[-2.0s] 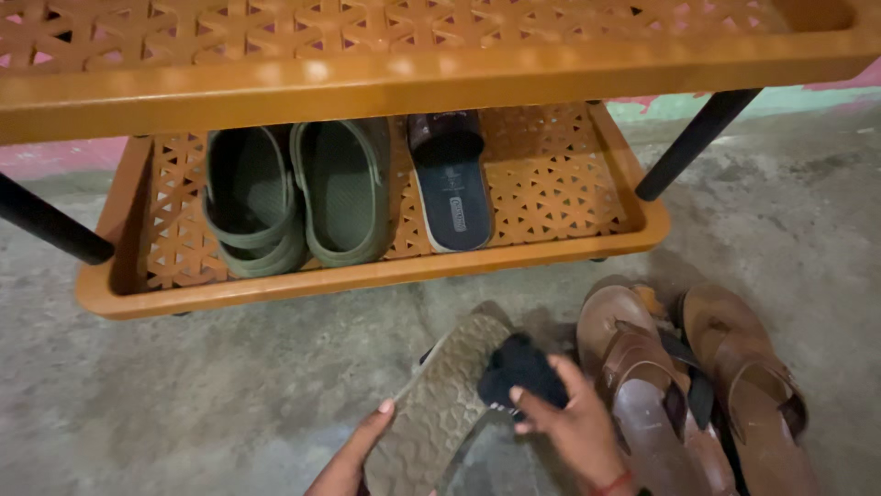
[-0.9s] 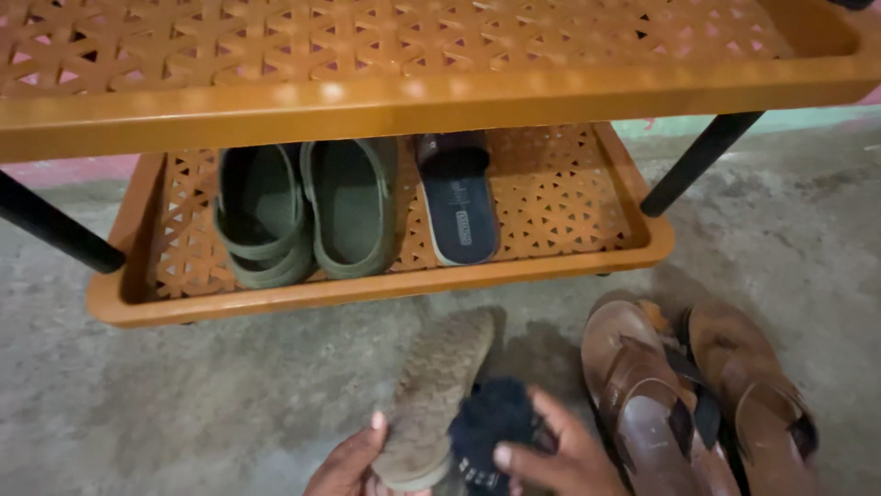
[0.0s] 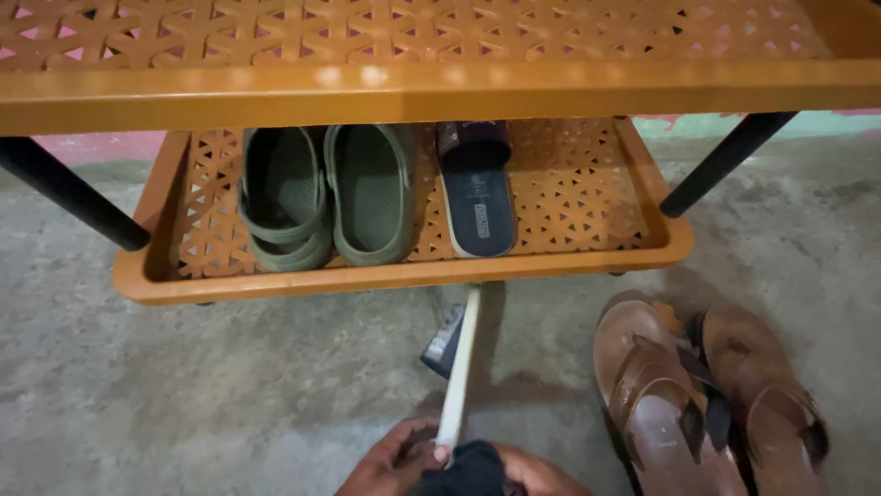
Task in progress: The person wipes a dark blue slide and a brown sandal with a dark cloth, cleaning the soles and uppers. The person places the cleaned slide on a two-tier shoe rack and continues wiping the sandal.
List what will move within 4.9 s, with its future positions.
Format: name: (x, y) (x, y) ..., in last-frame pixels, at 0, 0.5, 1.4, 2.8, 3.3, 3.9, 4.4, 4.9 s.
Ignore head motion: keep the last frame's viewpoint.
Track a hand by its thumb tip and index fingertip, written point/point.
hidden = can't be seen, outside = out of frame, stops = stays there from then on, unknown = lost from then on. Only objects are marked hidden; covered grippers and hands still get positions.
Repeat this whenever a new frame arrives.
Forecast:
dark blue slide sandal: (457, 365) (487, 391) (484, 396) (492, 394) (470, 405) (458, 444) (461, 451) (467, 452)
dark cloth: (465, 473) (539, 403) (454, 437) (494, 426) (494, 437) (485, 441) (488, 436) (481, 445)
left hand: (440, 455)/(441, 423) (453, 488)/(456, 431) (410, 466)/(413, 427) outside/(475, 473) (431, 470)/(430, 406) (400, 446)/(394, 394) (385, 444)/(395, 415) (398, 456)/(408, 418)
right hand: (484, 483)/(456, 462) (546, 402)/(544, 382) (459, 465)/(440, 436) (484, 464)/(490, 418) (505, 462)/(483, 436) (509, 483)/(482, 456) (502, 461)/(482, 448) (511, 418)/(469, 423)

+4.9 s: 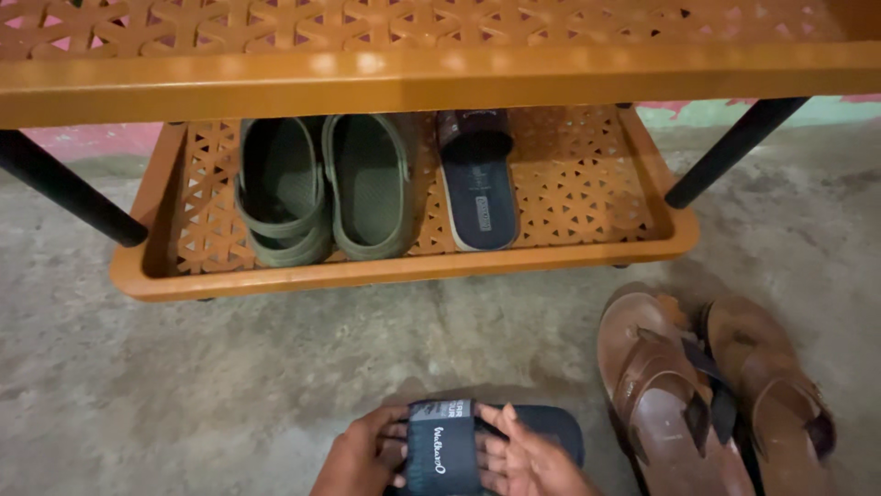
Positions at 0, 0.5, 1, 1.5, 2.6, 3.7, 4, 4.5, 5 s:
dark blue slide sandal: (471, 445) (473, 441) (475, 442) (468, 445) (466, 445) (475, 413) (477, 412) (476, 415) (494, 395)
dark cloth: (485, 438) (455, 443) (425, 447) (393, 452) (393, 452) (421, 484) (430, 484) (434, 484) (441, 466)
left hand: (401, 449)/(411, 411) (403, 456)/(407, 435) (400, 459)/(401, 419) outside/(408, 396) (391, 495)/(409, 398) (412, 461)/(402, 444) (417, 479)/(396, 472) outside/(380, 492) outside
right hand: (514, 412)/(472, 416) (470, 463)/(479, 428) (484, 476)/(475, 426) (501, 470)/(469, 430) (495, 462)/(477, 433) (470, 450)/(483, 432) (476, 441)/(493, 429) (486, 433)/(498, 431) (511, 410)/(520, 408)

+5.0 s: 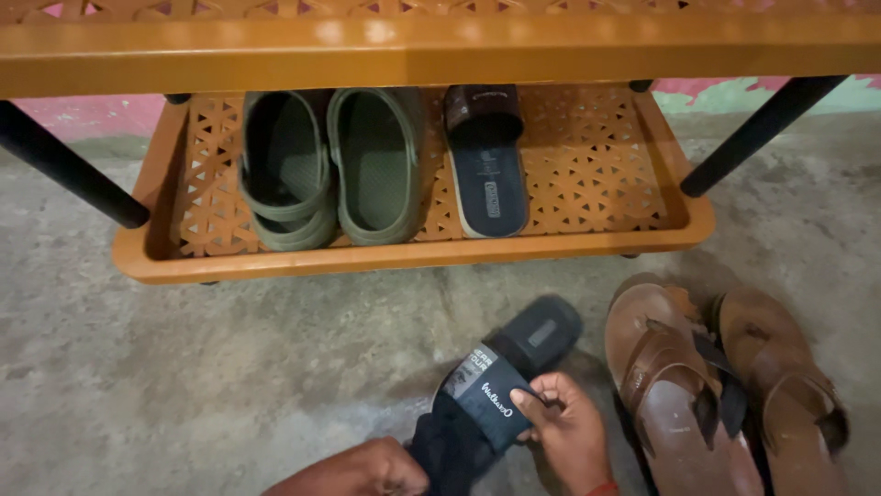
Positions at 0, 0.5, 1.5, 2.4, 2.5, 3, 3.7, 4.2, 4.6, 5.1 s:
dark blue slide sandal: (501, 382) (470, 398) (498, 376) (498, 376) (498, 376) (498, 376) (466, 451) (469, 420) (467, 421) (480, 393)
dark cloth: (446, 452) (348, 423) (476, 424) (453, 437) (448, 437) (490, 434) (527, 410) (565, 376) (539, 401) (589, 362)
left hand: outside (270, 440)/(331, 417) (442, 407)/(437, 426) (466, 438)/(458, 406) (470, 436)/(453, 403) (469, 445)/(488, 396) (443, 455)/(436, 390) (422, 480)/(421, 377) (404, 433)/(405, 369) (437, 452)/(392, 366)
right hand: (518, 397)/(526, 395) (461, 440)/(473, 434) (526, 398)/(517, 382) (504, 422)/(489, 419) (503, 440)/(485, 407) (514, 452)/(507, 397) (510, 425)/(517, 374) (555, 425)/(537, 380) (538, 431)/(525, 376) (582, 398)/(580, 342)

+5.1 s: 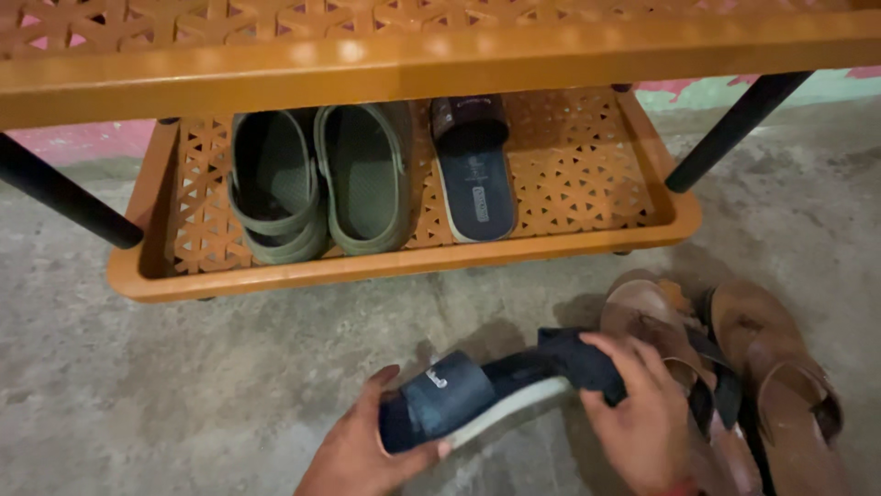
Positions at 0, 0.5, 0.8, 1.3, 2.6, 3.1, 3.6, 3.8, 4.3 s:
dark blue slide sandal: (475, 395) (471, 384) (463, 390) (462, 389) (476, 397) (477, 397) (437, 413) (408, 409) (438, 435)
dark cloth: (584, 362) (580, 356) (529, 376) (471, 469) (545, 435) (601, 373) (552, 411) (513, 415) (526, 414)
left hand: (436, 455)/(391, 371) (432, 419)/(390, 389) (432, 417)/(399, 398) (406, 392)/(425, 412) (379, 405)/(383, 339) (431, 429)/(433, 355) (377, 397)/(360, 358) (395, 408)/(367, 347) (453, 475)/(397, 371)
right hand: (578, 399)/(574, 343) (583, 383)/(576, 335) (559, 409)/(536, 365) (504, 485)/(478, 445) (541, 432)/(529, 406) (602, 399)/(598, 354) (563, 423)/(545, 381) (533, 435)/(520, 384) (543, 437)/(529, 400)

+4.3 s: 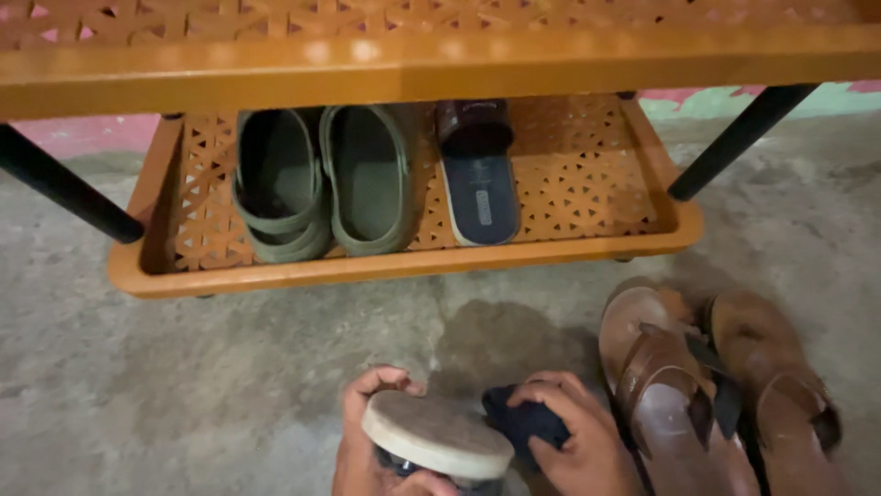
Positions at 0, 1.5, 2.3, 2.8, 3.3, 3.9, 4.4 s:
dark blue slide sandal: (438, 438) (563, 179) (558, 171) (574, 181) stops
dark cloth: (523, 419) (569, 226) (553, 227) hidden hidden (590, 458) (566, 429)
brown leather sandal: (659, 389) (659, 389) (659, 389) (659, 389) (707, 397) (483, 438) (479, 428)
left hand: (452, 478)/(397, 374) (496, 233)/(446, 170) (485, 245)/(464, 167) (499, 241)/(480, 194) (708, 416)/(710, 340) (429, 480)/(426, 421) outside/(409, 405)
right hand: (540, 442)/(526, 405) (601, 199)/(599, 162) (580, 220)/(590, 179) (586, 356)/(570, 315) outside/(587, 456) (575, 470)/(579, 410) (566, 447)/(551, 403)

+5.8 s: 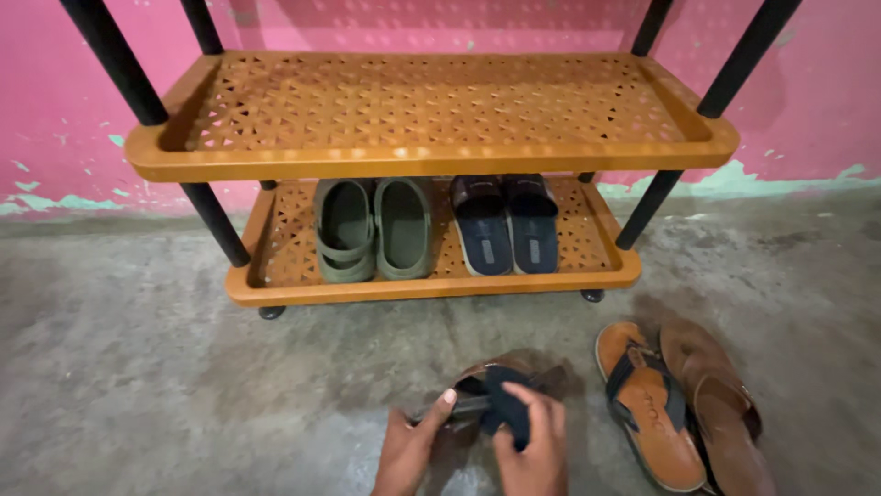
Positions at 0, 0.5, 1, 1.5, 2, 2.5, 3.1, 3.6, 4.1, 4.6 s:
dark cloth: (507, 402) (514, 379) (550, 379) (545, 386) (532, 390) (467, 419) (454, 443) (543, 384) (518, 391) (554, 373)
brown leather sandal: (471, 394) (459, 385) (469, 385) (472, 387) (480, 389) (487, 377) (481, 372) (473, 391) (468, 393) (475, 382)
left hand: (444, 396)/(428, 405) (415, 392)/(413, 410) (407, 402)/(408, 410) (411, 420)/(407, 400) (438, 419)/(432, 396) (433, 411)/(440, 396) (420, 396)/(429, 389) (423, 412)/(407, 377) (442, 437)/(405, 377) (441, 401)/(411, 403)
right hand: (504, 430)/(508, 386) (516, 404)/(516, 357) (552, 403)/(557, 358) (544, 413)/(553, 362) (535, 413)/(540, 365) (489, 449)/(481, 399) (471, 463)/(463, 426) (539, 403)/(558, 362) (521, 417)/(525, 378) (550, 396)/(552, 359)

